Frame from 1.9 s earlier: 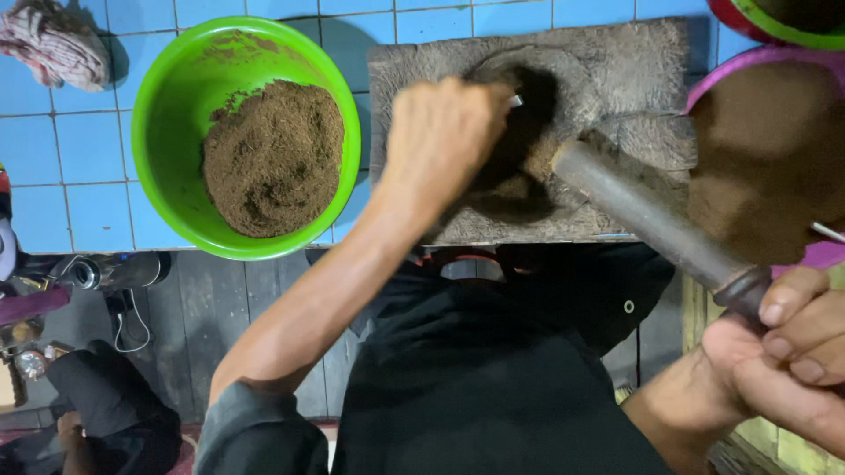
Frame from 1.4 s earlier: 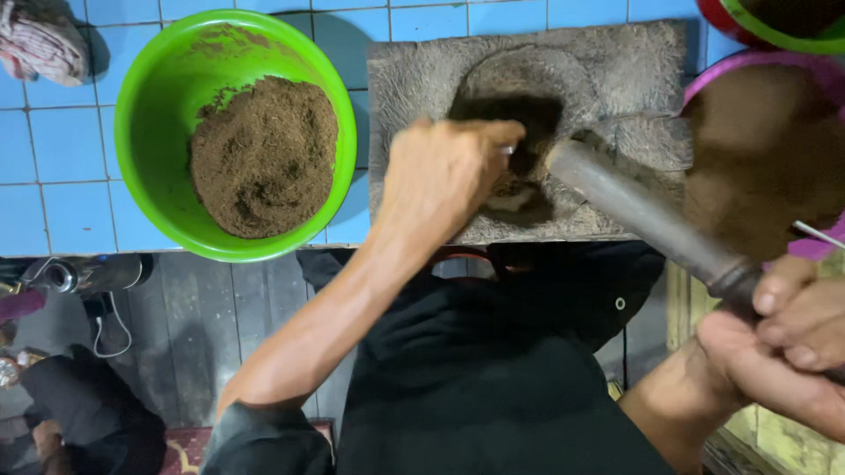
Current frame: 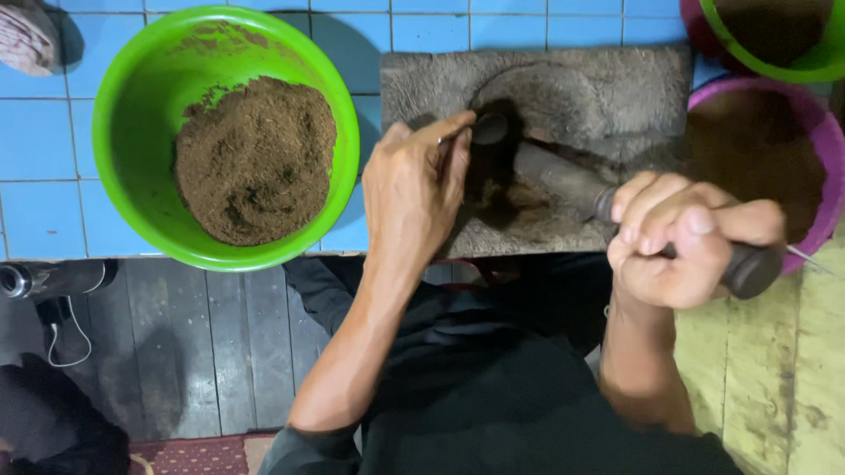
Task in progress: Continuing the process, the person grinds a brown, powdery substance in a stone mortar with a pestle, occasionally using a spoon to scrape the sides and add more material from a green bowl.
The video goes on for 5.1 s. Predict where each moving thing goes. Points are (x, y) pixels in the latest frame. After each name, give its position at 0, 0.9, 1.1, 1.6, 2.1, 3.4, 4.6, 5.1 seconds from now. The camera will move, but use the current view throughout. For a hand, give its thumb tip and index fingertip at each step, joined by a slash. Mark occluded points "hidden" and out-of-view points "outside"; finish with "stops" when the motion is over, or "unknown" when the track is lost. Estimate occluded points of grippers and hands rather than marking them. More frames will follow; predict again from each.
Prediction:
long dark pestle: (591, 195) (627, 208) (576, 176) (615, 217) (605, 224) (569, 201) (593, 205) (597, 198)
small metal spoon: (466, 133) (465, 124) (465, 114) (462, 123) (465, 124) (465, 122) (464, 115) (460, 114)
left hand: (465, 140)/(472, 117) (462, 132)/(466, 110) (459, 123)/(466, 103) (459, 130)/(465, 107) (459, 130)/(466, 110) (459, 127)/(467, 109) (455, 124)/(467, 102) (452, 127)/(465, 105)
right hand: (694, 210)/(698, 232) (644, 253)/(794, 254) (656, 185)/(672, 203) (745, 279)/(690, 301) (626, 243)/(691, 280) (663, 202)/(680, 224) (696, 210)/(705, 235) (701, 204)/(697, 230)

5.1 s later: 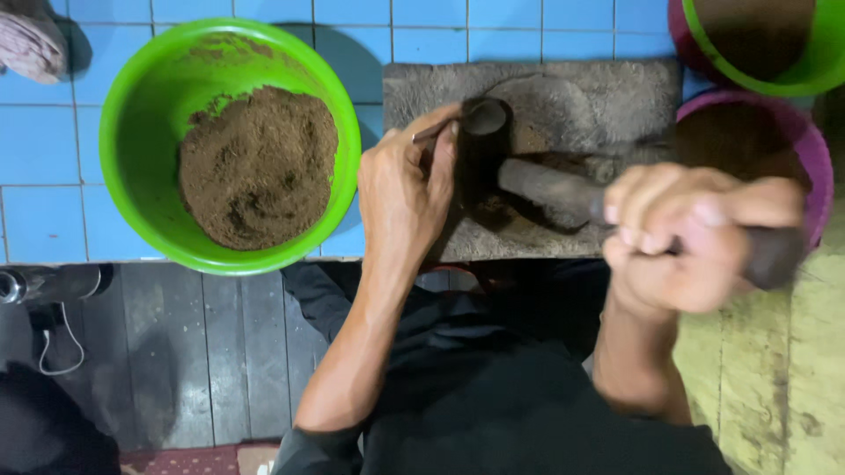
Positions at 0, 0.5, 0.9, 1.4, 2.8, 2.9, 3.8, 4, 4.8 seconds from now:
long dark pestle: (589, 199) (585, 195) (568, 194) (574, 185) (682, 271) (684, 275) (678, 270) (673, 267) (663, 264)
small metal spoon: (458, 120) (457, 125) (459, 123) (461, 120) (539, 146) (530, 131) (554, 118) (540, 129) (510, 174)
left hand: (451, 132)/(463, 111) (449, 137)/(460, 117) (449, 133)/(461, 113) (456, 132)/(466, 112) (525, 142)/(525, 146) (518, 137)/(513, 144) (548, 117)/(535, 126) (538, 145)/(519, 159) (496, 171)/(492, 174)
right hand: (687, 204)/(683, 228) (688, 206)/(681, 231) (652, 191)/(657, 214) (666, 188)/(671, 209) outside/(797, 412) (818, 373)/(794, 413) (825, 377)/(811, 406) (705, 321)/(784, 400) (806, 391)/(769, 394)

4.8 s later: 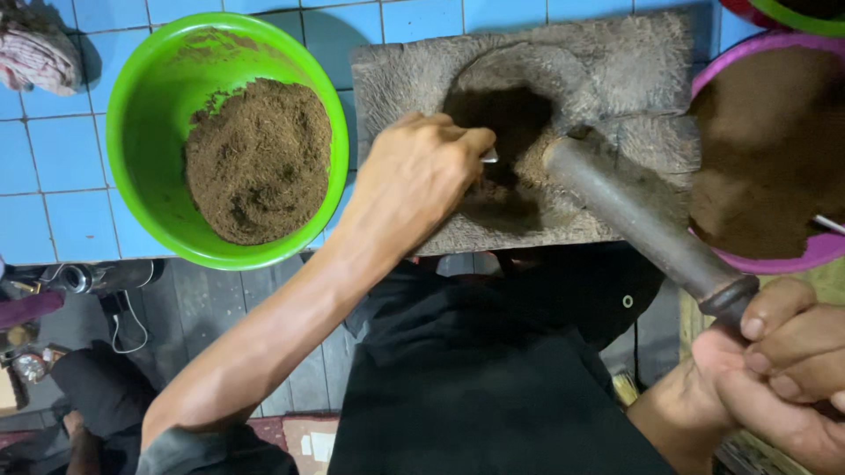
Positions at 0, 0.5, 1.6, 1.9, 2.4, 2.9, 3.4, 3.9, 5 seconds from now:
small metal spoon: (488, 157) (476, 196) (518, 147) (534, 119) (515, 164) (540, 83) (537, 135) (534, 87) (548, 105)
left hand: (473, 154)/(468, 158) (468, 187)/(476, 186) (491, 142)/(485, 160) (505, 115)/(499, 136) (490, 160)/(488, 178) (512, 101)/(497, 128) (501, 129)/(499, 144) (517, 95)/(492, 127) (512, 111)/(502, 133)
right hand: (835, 402)/(794, 400) outside/(798, 403) outside/(832, 388) outside/(841, 390) outside/(808, 388) outside/(820, 392) outside/(821, 388) outside/(819, 386) outside/(817, 381)

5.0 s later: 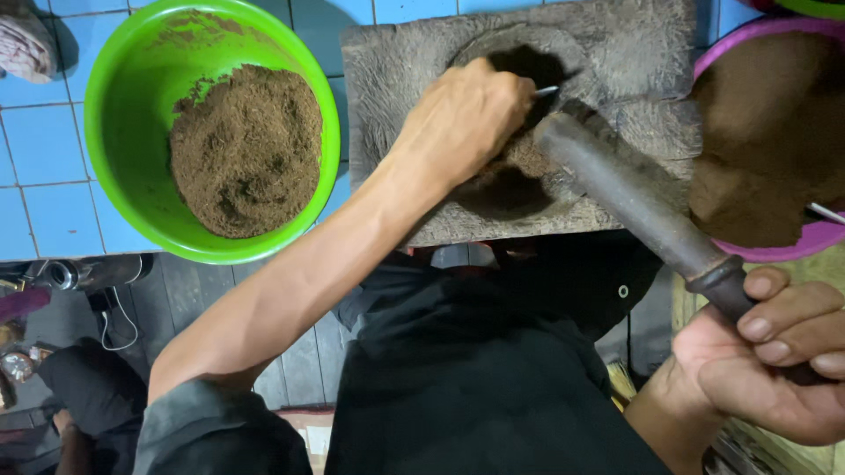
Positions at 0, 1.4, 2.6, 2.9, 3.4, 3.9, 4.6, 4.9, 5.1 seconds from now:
long dark pestle: (668, 234) (668, 235) (668, 234) (668, 235) (669, 234) (668, 234) (670, 232) (676, 211) (631, 188)
small metal spoon: (545, 91) (512, 139) (508, 104) (504, 69) (520, 110) (486, 106) (441, 100) (419, 101) (417, 98)
left hand: (507, 97)/(497, 121) (481, 134)/(491, 146) (498, 115)/(479, 137) (477, 77)/(463, 115) (504, 115)/(483, 138) (459, 102)/(457, 129) (442, 106)/(450, 89) (416, 109)/(425, 88) (414, 108)/(422, 88)
right hand: outside/(817, 368) (839, 363)/(790, 372) (841, 376)/(793, 371) (838, 373)/(790, 371) (839, 373)/(791, 369) (841, 379)/(791, 372) outside/(812, 353) outside/(841, 303) (739, 287)/(758, 268)

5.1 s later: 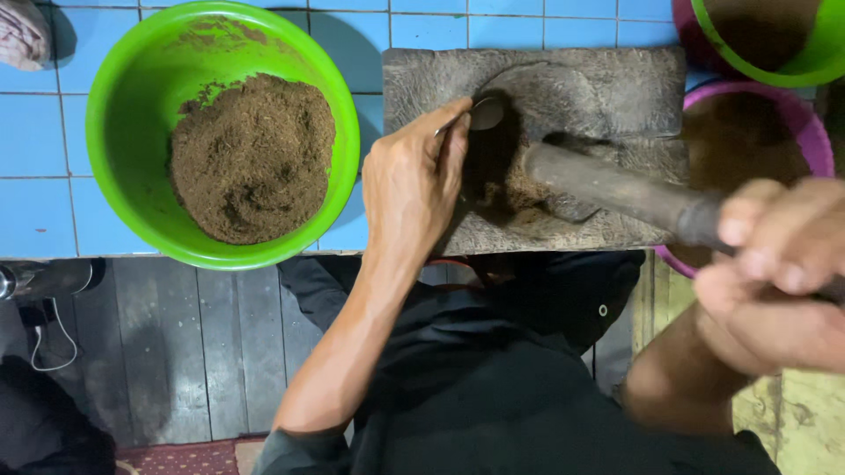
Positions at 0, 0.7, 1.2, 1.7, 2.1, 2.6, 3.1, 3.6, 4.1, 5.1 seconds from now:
long dark pestle: (660, 205) (573, 170) (567, 184) (627, 192) (614, 186) (610, 186) (605, 170) (596, 187) (587, 188) (612, 198)
right hand: (761, 287)/(770, 274) (680, 144)/(671, 166) (678, 158)/(665, 196) (781, 225)/(755, 243) (700, 202)/(736, 220) (753, 186)/(718, 213) (719, 167)/(705, 190) (714, 187)/(701, 206) (693, 199)/(687, 218) (700, 216)/(713, 235)

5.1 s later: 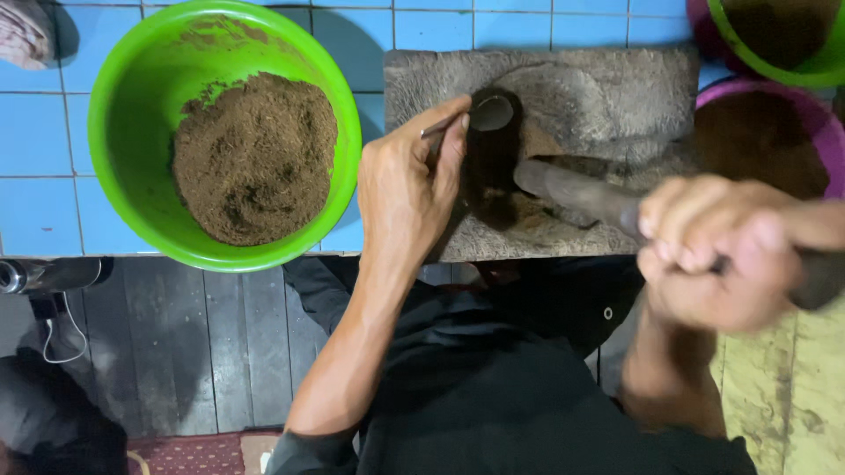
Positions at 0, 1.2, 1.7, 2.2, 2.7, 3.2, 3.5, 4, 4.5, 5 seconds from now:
long dark pestle: (615, 206) (618, 180) (619, 194) (633, 206) (621, 191) (618, 194) (594, 188) (613, 183) (627, 181) (639, 183)
small metal spoon: (466, 115) (469, 109) (468, 109) (471, 112) (466, 107) (464, 102) (465, 105) (464, 98) (466, 97) (466, 108)
right hand: (708, 228)/(720, 249) (672, 194)/(726, 218) (771, 220)/(718, 257) (711, 238)/(763, 268) (759, 211)/(717, 258) (646, 234)/(723, 262) (713, 205)/(708, 223) (790, 199)/(733, 221) (825, 170)/(765, 201) outside/(797, 184)

